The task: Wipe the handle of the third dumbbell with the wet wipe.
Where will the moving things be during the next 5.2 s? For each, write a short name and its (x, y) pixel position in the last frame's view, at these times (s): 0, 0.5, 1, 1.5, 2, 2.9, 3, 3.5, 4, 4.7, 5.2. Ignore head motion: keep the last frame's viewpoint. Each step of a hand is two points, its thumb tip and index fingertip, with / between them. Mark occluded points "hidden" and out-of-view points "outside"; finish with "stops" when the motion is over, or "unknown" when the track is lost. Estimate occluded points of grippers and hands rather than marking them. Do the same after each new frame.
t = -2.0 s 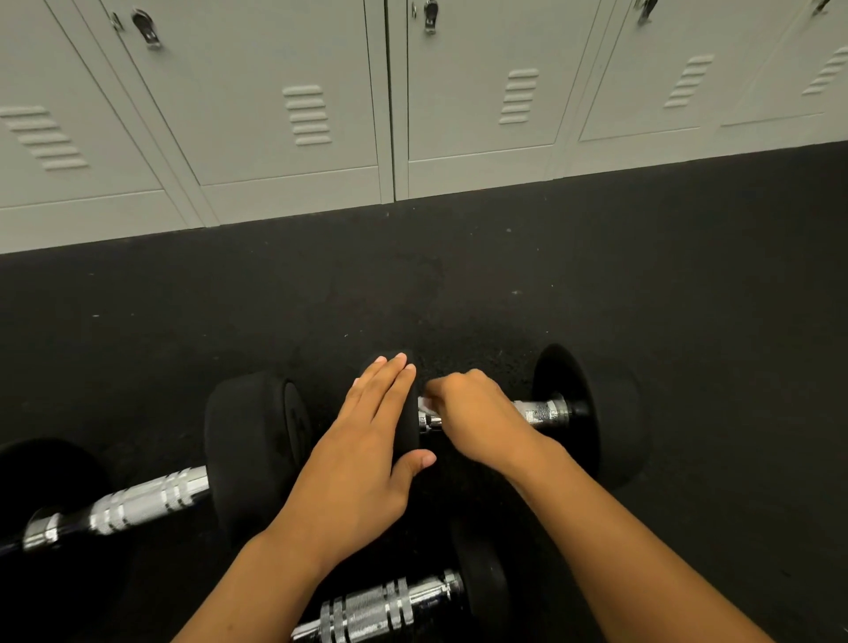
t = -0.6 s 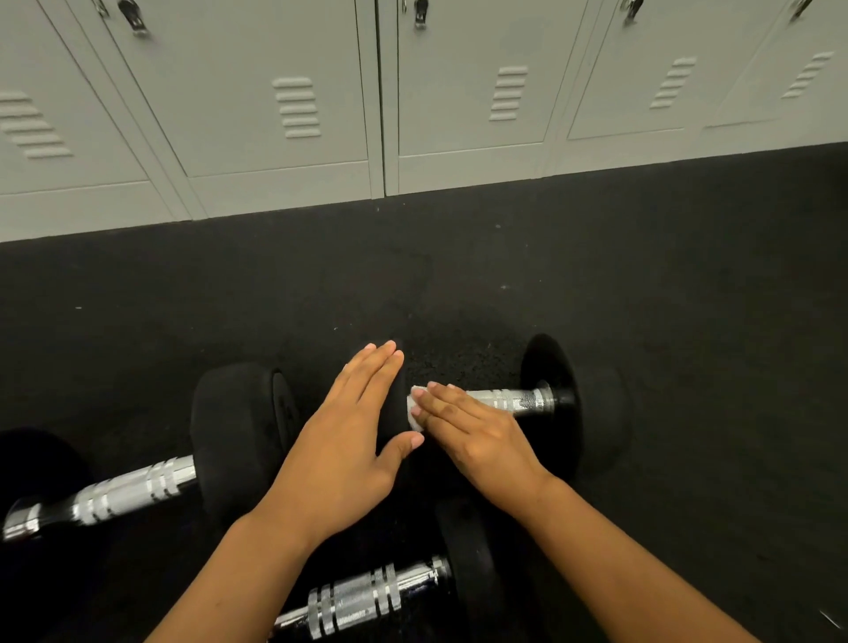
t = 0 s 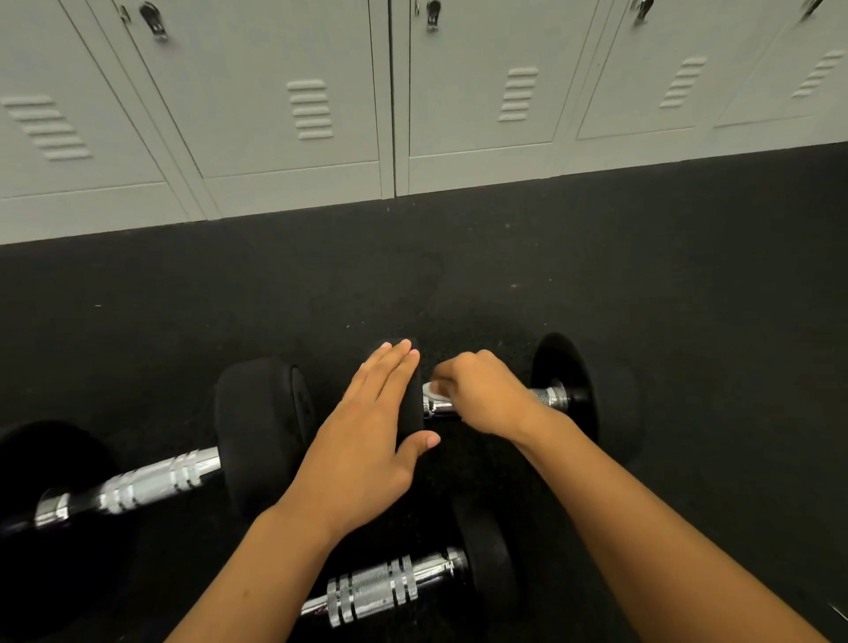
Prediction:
white wet wipe: (435, 391) (446, 404) (435, 408) (433, 412) (453, 391) (450, 408) (452, 396) (457, 408) (479, 407) (512, 401) (520, 401)
left hand: (442, 427)/(422, 337) (443, 430)/(423, 341) (442, 432)/(421, 341) (442, 432)/(422, 343) (441, 429)/(421, 340) (440, 434)/(422, 342) (442, 431)/(421, 340) (440, 430)/(422, 341) (461, 433)/(442, 347) (496, 407)/(524, 354) (504, 439)/(528, 393)
right hand: (431, 380)/(431, 391) (454, 402)/(443, 402) (448, 421)/(435, 399) (455, 428)/(434, 399) (454, 382)/(460, 391) (455, 410)/(443, 398) (457, 394)/(454, 396) (486, 424)/(456, 404) (489, 420)/(481, 407) (563, 377)/(563, 345) (571, 375)/(571, 340)

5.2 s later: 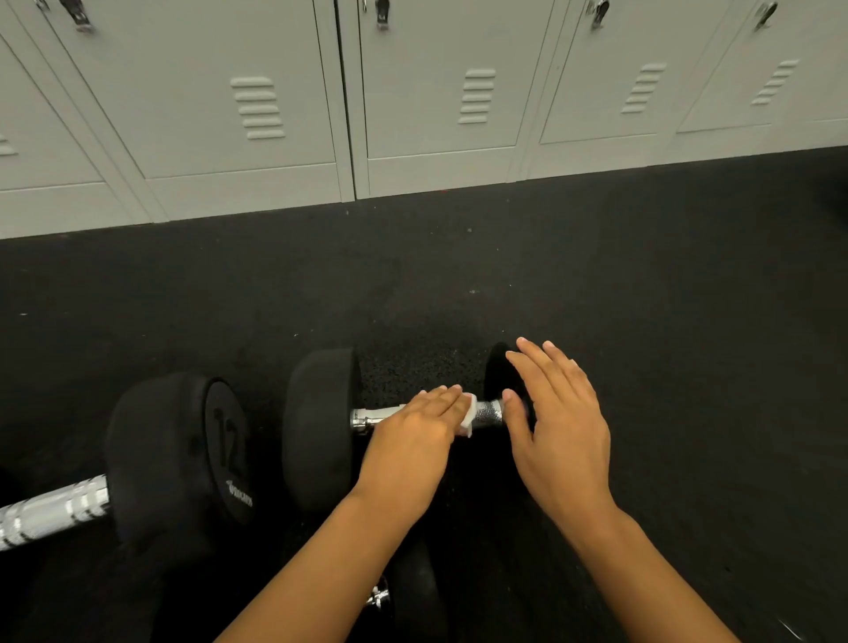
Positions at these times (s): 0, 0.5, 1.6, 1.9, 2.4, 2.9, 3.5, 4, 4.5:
white wet wipe: (465, 414) (450, 401) (460, 406) (456, 409) (466, 406) (495, 409) (500, 403) (502, 406) (493, 409)
left hand: (448, 454)/(473, 406) (430, 414)/(455, 377) (437, 484)/(454, 426) (434, 434)/(452, 406) (456, 404)/(475, 393) (470, 413)/(500, 396) (479, 394)/(482, 395) (491, 399)/(494, 394) (482, 432)/(494, 422)

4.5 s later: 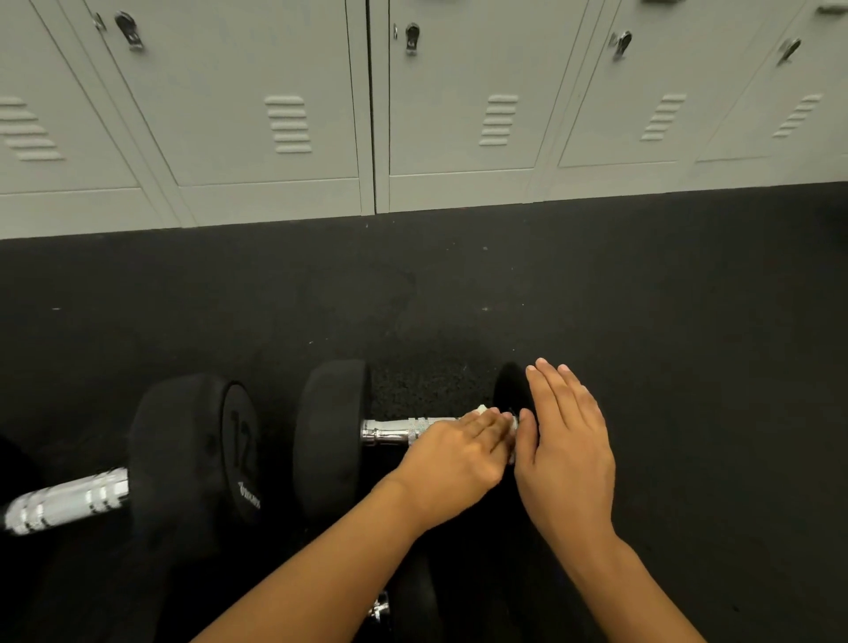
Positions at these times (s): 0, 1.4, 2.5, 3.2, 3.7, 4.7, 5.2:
white wet wipe: (501, 427) (506, 419) (485, 432) (417, 431) (377, 426) (382, 434) (375, 431)
left hand: (488, 449)/(501, 440) (494, 410)/(491, 423) (479, 461)/(490, 382) (378, 481)/(362, 379) (383, 476)/(368, 374) stops
right hand: (531, 406)/(536, 369) (531, 407)/(535, 367) (492, 446)/(490, 411) (418, 436)/(419, 390) (388, 434)/(381, 414) (392, 441)/(386, 426) (386, 453)/(378, 427)

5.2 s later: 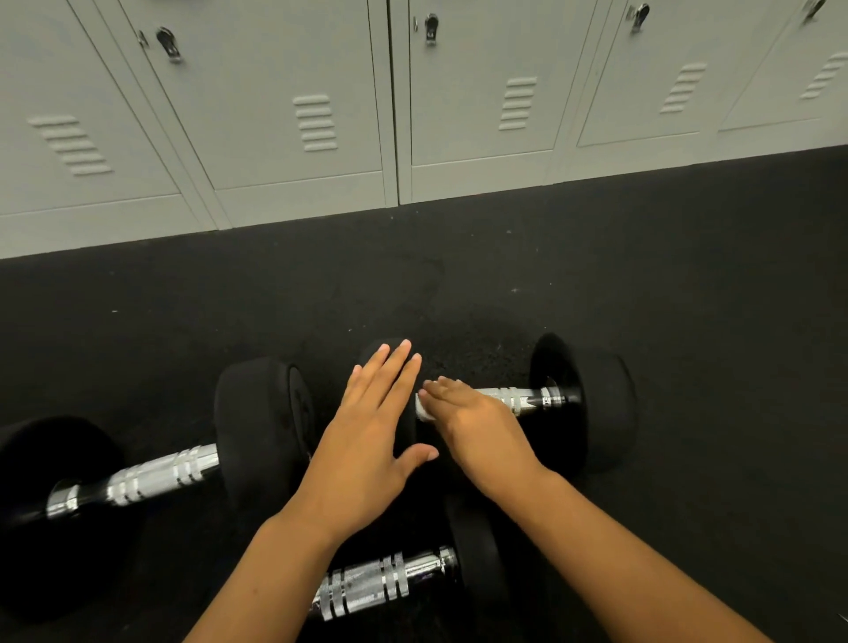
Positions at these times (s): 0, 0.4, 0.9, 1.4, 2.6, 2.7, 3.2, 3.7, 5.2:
white wet wipe: (424, 406) (444, 411) (456, 395) (455, 403) (517, 404) (519, 406) (540, 407) (546, 407) (474, 473)
left hand: (439, 446)/(423, 350) (440, 453)/(426, 353) (440, 449)/(424, 349) (442, 449)/(424, 347) (502, 411)/(535, 370) (507, 409)/(538, 369) (528, 411)/(553, 379) (528, 421)/(546, 403) (480, 517)/(492, 414)
right hand: (436, 425)/(426, 402) (460, 433)/(441, 407) (466, 387)/(461, 393) (469, 413)/(451, 401) (564, 390)/(591, 331) (568, 390)/(589, 340) (573, 385)/(583, 342) (574, 386)/(583, 344) (482, 494)/(474, 471)

